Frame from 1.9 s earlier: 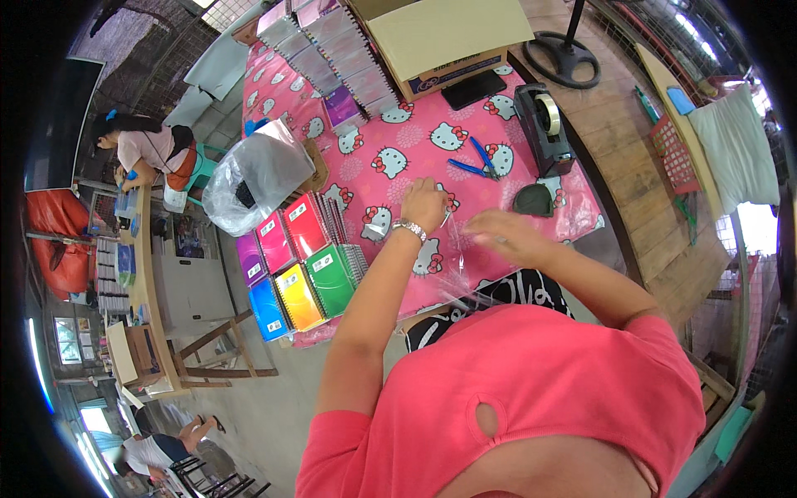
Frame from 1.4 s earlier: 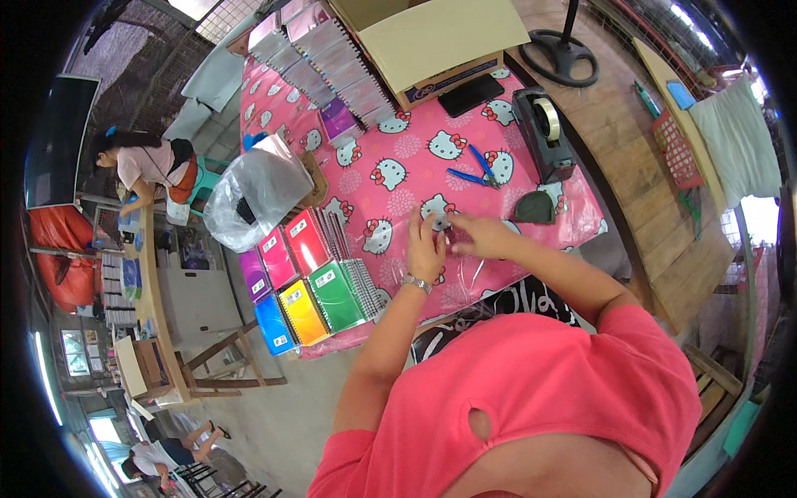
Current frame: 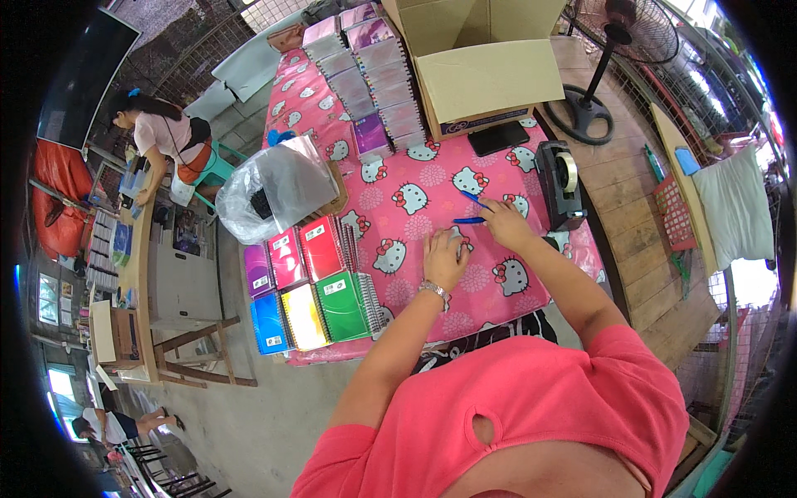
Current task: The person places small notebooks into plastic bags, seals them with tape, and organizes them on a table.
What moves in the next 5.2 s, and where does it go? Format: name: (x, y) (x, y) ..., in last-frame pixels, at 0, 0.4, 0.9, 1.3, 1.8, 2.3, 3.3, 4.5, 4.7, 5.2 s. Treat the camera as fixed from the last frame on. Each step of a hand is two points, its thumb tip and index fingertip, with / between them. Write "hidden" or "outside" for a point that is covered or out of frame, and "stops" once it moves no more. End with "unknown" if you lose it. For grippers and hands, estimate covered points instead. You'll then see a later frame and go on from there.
blue-handled pliers: (477, 212) (472, 217) (474, 227) (478, 215) (485, 214) stops
bundle of small spiral notebooks: hidden hidden hidden hidden hidden (265, 256) (292, 316) (352, 372) (360, 379) (358, 383)
green spiral notebook: (341, 306) (341, 306) (341, 306) (341, 306) (341, 306) (341, 306) (341, 306) (351, 299) (334, 317) (337, 389)
left hand: (471, 254)/(463, 231) (478, 262)/(471, 233) (478, 263)/(471, 238) (475, 258)/(468, 231) (295, 261)/(289, 256) (273, 268)/(258, 265) (277, 330)/(271, 315) (335, 383)/(317, 372) (343, 386)/(343, 373) (322, 394)/(338, 370)
right hand: (491, 227)/(484, 214) (486, 229)/(478, 218) (491, 237)/(481, 225) (499, 230)/(484, 216) (400, 231)/(392, 222) (298, 242)/(308, 218) (314, 242)/(339, 206) (361, 291)/(365, 267) (340, 309)/(335, 285) (324, 377)/(306, 359)

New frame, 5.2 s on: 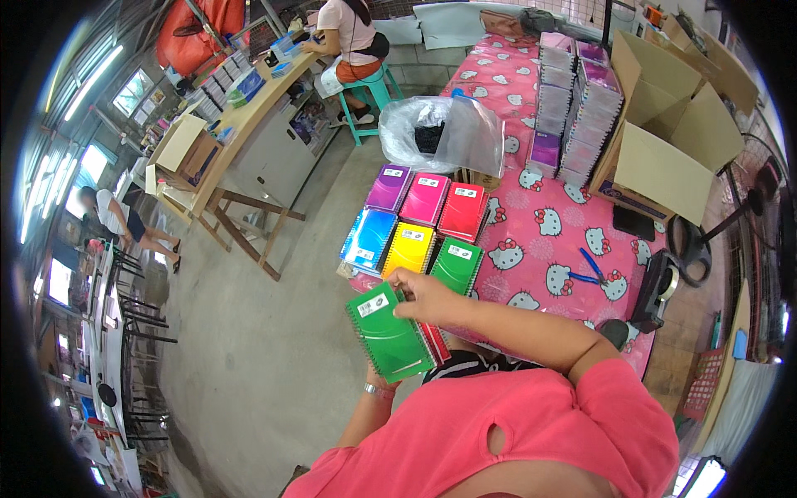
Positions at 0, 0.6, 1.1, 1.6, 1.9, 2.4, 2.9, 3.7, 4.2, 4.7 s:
bundle of small spiral notebooks: (405, 339) (410, 340) (409, 332) (405, 343) (419, 337) (532, 322) (524, 325) (524, 327) (531, 316) (528, 301)
green spiral notebook: (389, 331) (399, 336) (411, 334) (424, 332) hidden hidden hidden hidden hidden hidden
yellow spiral notebook: (408, 250) (407, 257) (391, 322) (390, 340) (393, 307) hidden hidden hidden hidden hidden
left hand: (367, 327)/(395, 317) (403, 346)/(408, 335) (365, 333)/(397, 318) (389, 354)/(399, 339) (387, 331)/(411, 320) (527, 344)/(519, 294) (526, 351)/(515, 302) (521, 351)/(511, 309) (520, 315)/(521, 284) (490, 358)/(499, 344)
right hand: (395, 313)/(389, 288) (421, 252)/(432, 224) (397, 298)/(383, 264) (386, 262)/(374, 257) (449, 333)/(431, 312) (532, 345)/(561, 289) (517, 349)/(539, 308) (521, 360)/(547, 302) (543, 311)/(556, 305) (551, 289)/(542, 312)

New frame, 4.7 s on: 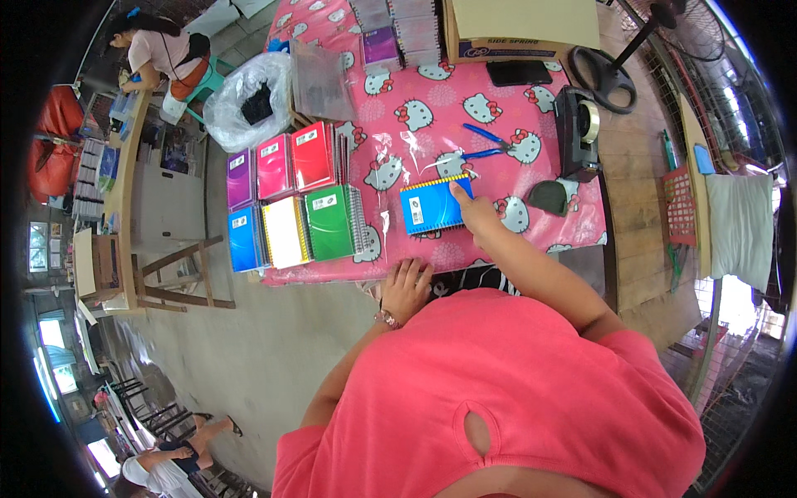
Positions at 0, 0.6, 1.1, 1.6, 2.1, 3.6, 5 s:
clear plastic wrapping sheet: (436, 214) (440, 222) (439, 223) (440, 204) (439, 198) stops
left hand: (429, 281)/(429, 263) (424, 279)/(430, 263) (416, 250)/(417, 243) (407, 236)/(407, 239) (412, 223)/(412, 224) (455, 252)/(451, 217) (421, 190)/(430, 167)
right hand: (453, 182)/(460, 207) (467, 175)/(467, 192) (451, 269)/(453, 234) (476, 197)/(473, 205) (464, 208)/(483, 185) (427, 188)/(431, 182) (445, 212)/(442, 204)

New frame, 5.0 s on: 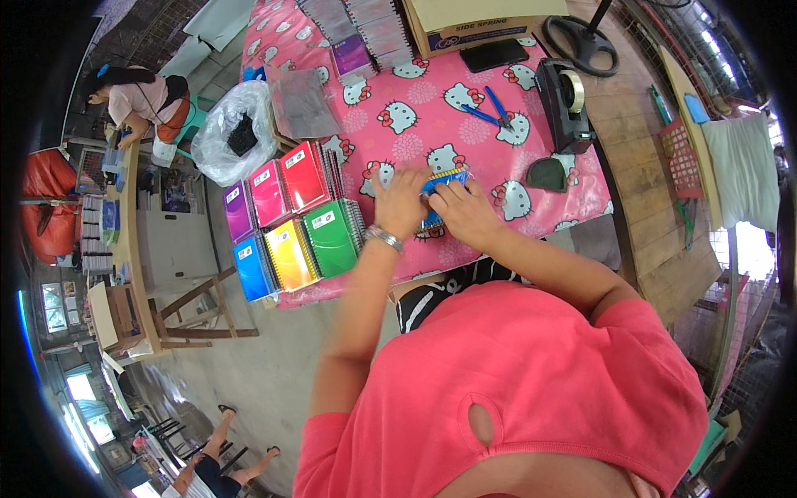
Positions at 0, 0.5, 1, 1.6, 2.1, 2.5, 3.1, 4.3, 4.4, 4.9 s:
left hand: (417, 191)/(422, 168) (435, 217)/(430, 185) (430, 205)/(428, 188) (426, 208)/(423, 205) (435, 213)/(429, 212) (442, 221)/(427, 202) (444, 222)/(431, 201) (391, 173)/(400, 191) (368, 170)/(395, 177) (383, 230)/(394, 197)
right hand: (444, 210)/(439, 202) (445, 211)/(435, 200) (483, 193)/(482, 183) (426, 255)/(429, 209) (587, 125)/(588, 126) (590, 133)/(587, 137) (421, 192)/(427, 187) (462, 201)/(448, 214) (484, 174)/(462, 189) (457, 223)/(466, 180)

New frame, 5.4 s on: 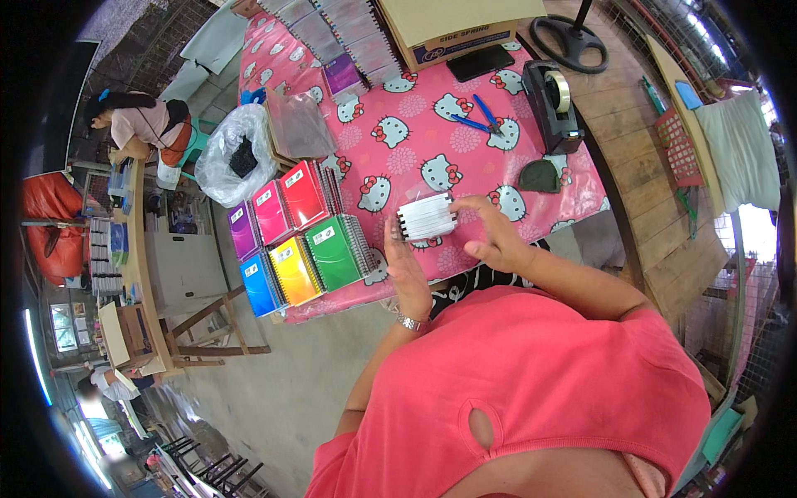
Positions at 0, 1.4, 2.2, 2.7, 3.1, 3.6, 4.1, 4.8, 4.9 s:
left hand: (378, 267)/(387, 217) (480, 250)/(455, 212) (470, 253)/(450, 215) (416, 231)/(408, 210) (419, 202)/(419, 191) (425, 239)/(418, 214) (417, 217)/(409, 208) (417, 212)/(414, 189) (420, 211)/(418, 191)
right hand: (468, 238)/(462, 194) (571, 149)/(572, 152) (439, 209)/(450, 184) (429, 203)/(428, 184) (425, 185)/(416, 152) (442, 238)/(424, 187) (440, 199)/(434, 160) (577, 123)/(577, 125) (579, 126)/(579, 128)

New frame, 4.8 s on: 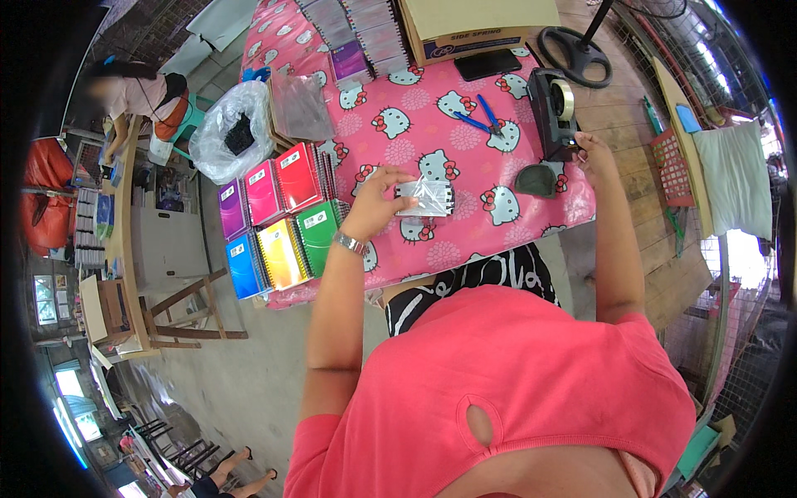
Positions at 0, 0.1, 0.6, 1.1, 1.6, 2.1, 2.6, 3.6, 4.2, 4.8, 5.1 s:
clear plastic wrapping sheet: (425, 197) (426, 197) (429, 198) (427, 199) (427, 198) (399, 215) (422, 214) (419, 216) (420, 210) stops
bundle of small spiral notebooks: (425, 198) (426, 199) (429, 200) (427, 200) (427, 199) (409, 215) (423, 217) (419, 216) (420, 213) stops
left hand: (413, 205)/(412, 181) (416, 203)/(416, 184) (411, 194)/(414, 180) (410, 192)/(414, 180) (395, 215)/(399, 206) (415, 240)/(403, 221) (391, 207)/(392, 201) (368, 225)/(373, 211) (449, 242)/(426, 218) (468, 244)/(447, 208) (467, 241)/(450, 206)
right hand: (577, 133)/(577, 135) (579, 137)/(579, 139) (525, 145)/(525, 147) (425, 191)/(438, 176) (416, 186)/(421, 165) (438, 233)/(415, 176) (440, 200)/(431, 177) (469, 223)/(438, 218) (507, 166)/(496, 147) (584, 140)/(582, 140) (541, 159)/(544, 159)

